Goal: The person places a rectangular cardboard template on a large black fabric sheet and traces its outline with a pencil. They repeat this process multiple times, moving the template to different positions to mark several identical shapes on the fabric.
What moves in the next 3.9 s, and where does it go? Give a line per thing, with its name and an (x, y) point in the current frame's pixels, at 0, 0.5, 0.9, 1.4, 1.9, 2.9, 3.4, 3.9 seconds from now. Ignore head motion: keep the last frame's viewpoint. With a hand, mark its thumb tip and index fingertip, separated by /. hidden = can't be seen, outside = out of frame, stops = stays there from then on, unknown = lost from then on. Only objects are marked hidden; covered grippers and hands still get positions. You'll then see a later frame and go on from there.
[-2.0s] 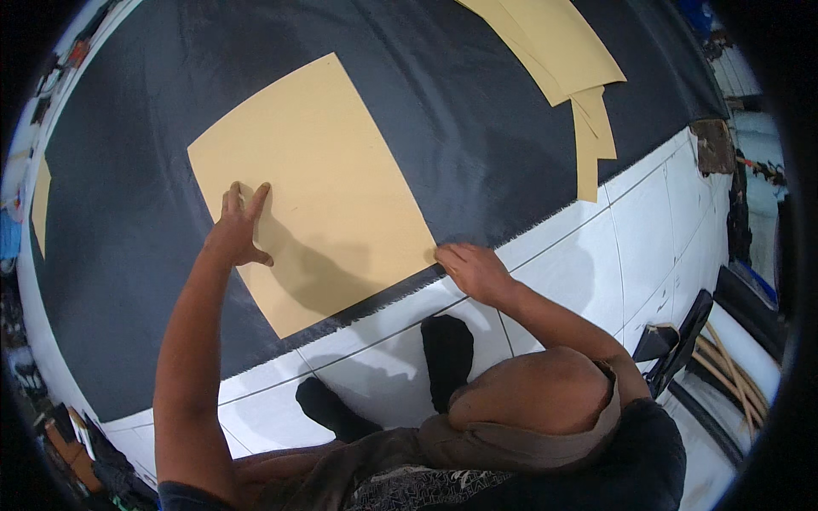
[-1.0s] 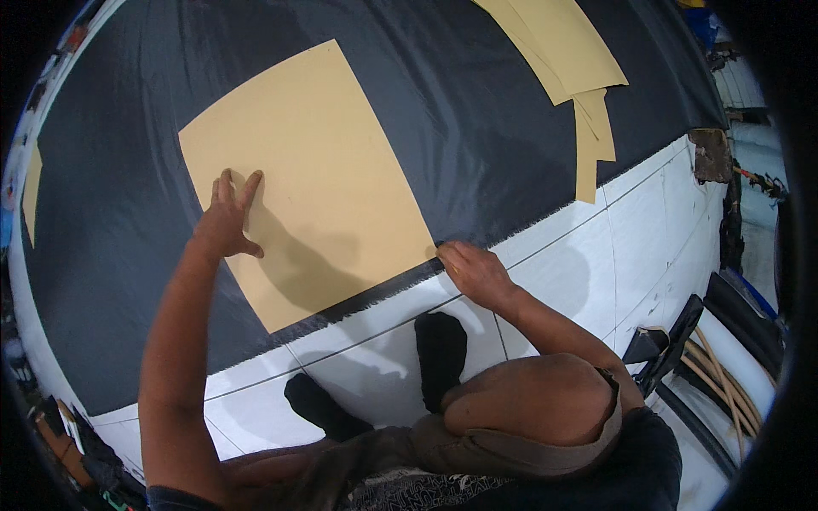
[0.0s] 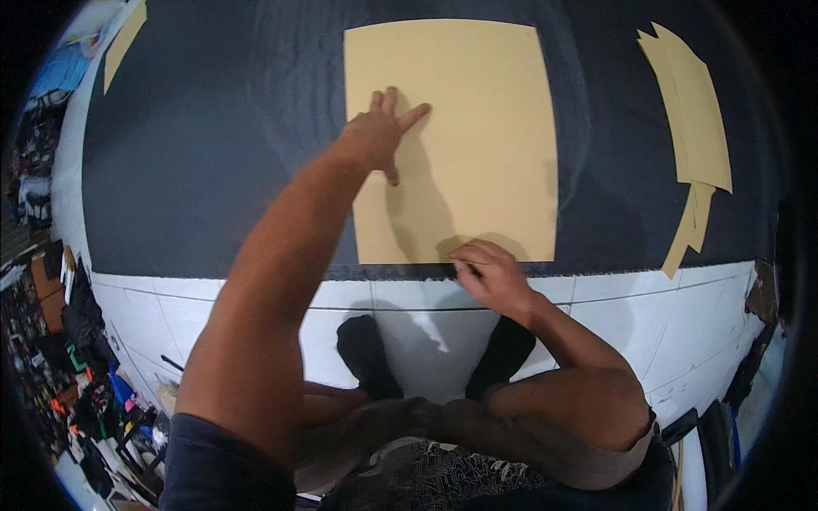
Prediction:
thin yellow pencil: (465, 262) (379, 271) (380, 271) (405, 273) (467, 272) (556, 270) (560, 270) (568, 268)
right hand: (463, 266)/(459, 258) (379, 281)/(373, 272) (386, 281)/(378, 270) (411, 281)/(403, 267) (468, 279)/(464, 266) (549, 272)/(550, 264) (553, 269)/(555, 264) (566, 268)/(561, 264)

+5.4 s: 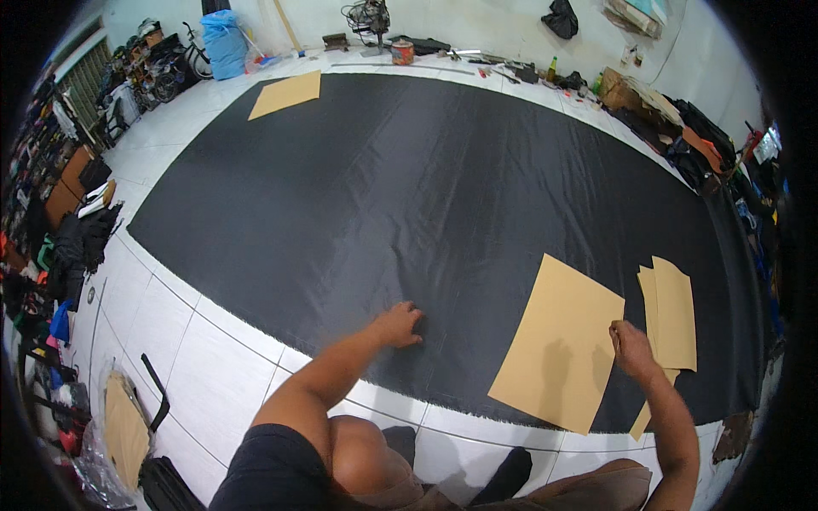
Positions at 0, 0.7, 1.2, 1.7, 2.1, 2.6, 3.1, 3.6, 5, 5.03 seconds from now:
rectangular tan cardboard template: (562, 345) (564, 345) (561, 344) (562, 343) (563, 343) (566, 345) (553, 326) (537, 273) (541, 248) (541, 248)
thin yellow pencil: (616, 333) (556, 377) (566, 382) (562, 382) (560, 382) (548, 375) (535, 368) (528, 316) (589, 299) (583, 303)
left hand: (417, 341)/(419, 314) (399, 338)/(399, 306) (407, 338)/(407, 305) (407, 337)/(405, 306) (405, 338)/(403, 307) (401, 337)/(397, 307) (403, 328)/(393, 297) (400, 313)/(385, 288) (403, 329)/(393, 306) (401, 329)/(390, 306)
right hand: (613, 336)/(613, 328) (548, 380)/(560, 376) (558, 385)/(567, 380) (555, 385)/(565, 379) (555, 386)/(563, 379) (535, 402)/(538, 379) (523, 385)/(524, 360) (516, 327)/(519, 308) (565, 316)/(572, 306) (563, 320)/(571, 315)

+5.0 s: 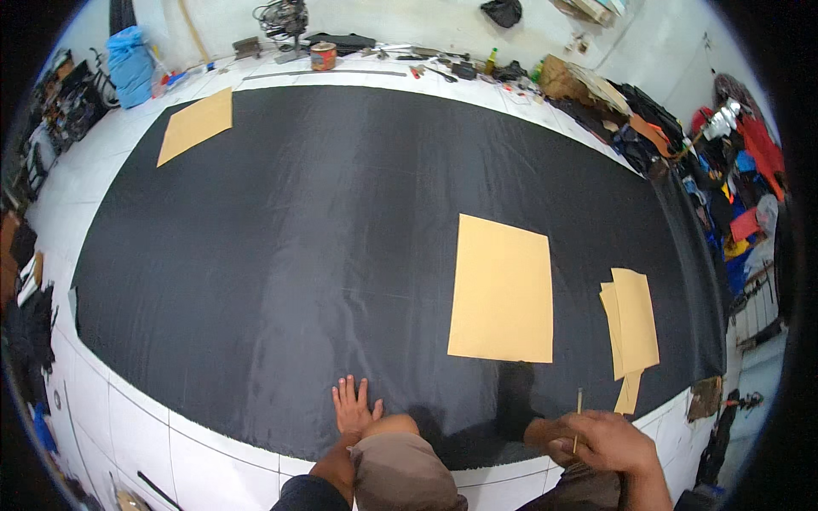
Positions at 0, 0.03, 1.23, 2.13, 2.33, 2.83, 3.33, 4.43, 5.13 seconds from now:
rectangular tan cardboard template: (504, 289) (504, 289) (504, 289) (485, 252) stops
thin yellow pencil: (578, 420) (572, 419) (551, 342) (526, 307) (525, 313) (520, 312) (532, 305) (554, 309) (553, 312)
left hand: (380, 402)/(362, 380) (377, 403)/(360, 381) (366, 378)/(348, 356) (421, 410)/(394, 374) (417, 418)/(387, 383) (424, 310)/(405, 290) (432, 288)/(434, 253) (426, 281)/(432, 245) (425, 281)/(432, 245)
right hand: (558, 443)/(561, 421) (556, 442)/(560, 425) (547, 345)/(545, 339) (514, 311)/(516, 297) (512, 316)/(515, 304) (506, 316)/(510, 304) (518, 310)/(522, 298) (538, 312)/(544, 305) (535, 315)/(542, 307)

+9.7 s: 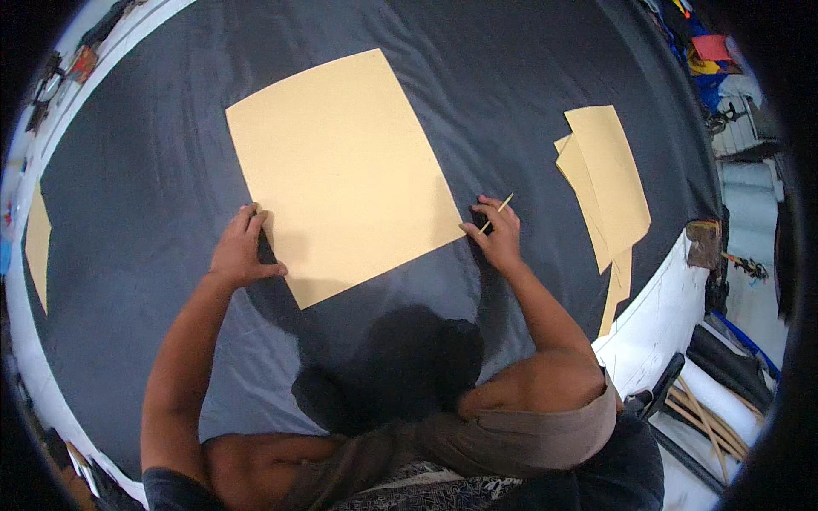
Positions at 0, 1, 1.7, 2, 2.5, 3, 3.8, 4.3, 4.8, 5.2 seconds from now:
thin yellow pencil: (496, 213) (254, 83) (246, 93) (279, 78) (343, 54) (378, 50) (403, 44) (402, 50) (400, 63) (408, 83)
left hand: (280, 275)/(262, 209) (293, 271)/(280, 205) unknown
right hand: (466, 227)/(477, 208) (245, 92)/(250, 91) (241, 93)/(247, 93) (270, 81)/(275, 81) (326, 58)/(334, 59) (365, 50)/(372, 51) (396, 43)/(398, 47) (395, 46)/(400, 49) (394, 61)/(397, 61) (405, 85)/(406, 84)

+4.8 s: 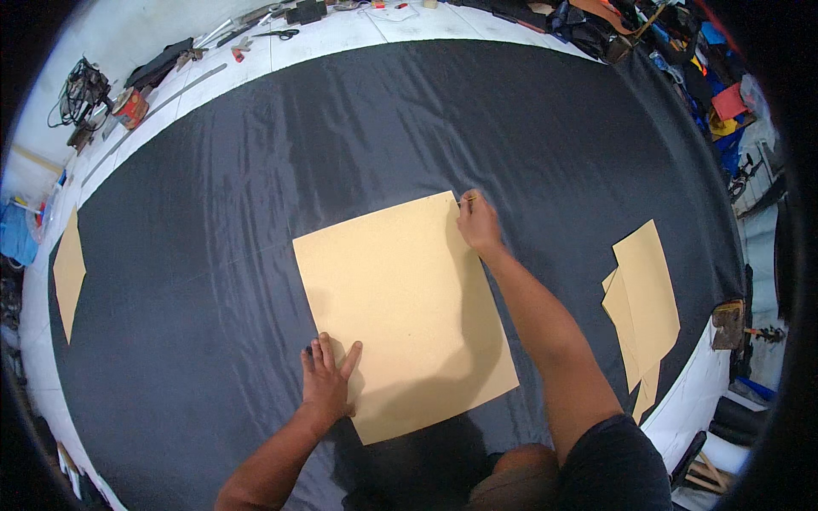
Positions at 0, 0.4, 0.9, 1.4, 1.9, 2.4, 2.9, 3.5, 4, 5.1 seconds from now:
thin yellow pencil: (468, 201) (476, 227) (489, 266) (498, 306) (513, 353) (520, 379) (526, 369) (526, 381) (510, 343) (548, 344)
left hand: (353, 412)/(356, 342) (350, 413)/(351, 343) (348, 413)/(351, 338) (342, 410)/(347, 334) (339, 408)/(346, 331) (336, 406)/(345, 330) (335, 408)/(346, 330) (336, 407)/(347, 330) (337, 410)/(344, 332) (344, 408)/(350, 344)
right hand: (463, 199)/(465, 197) (473, 230)/(474, 227) (488, 270)/(489, 266) (499, 312)/(498, 307) (511, 357)/(508, 347) (519, 382)/(516, 374) (524, 374)/(521, 366) (522, 385)/(522, 378) (509, 347)/(507, 338) (536, 352)/(533, 342)

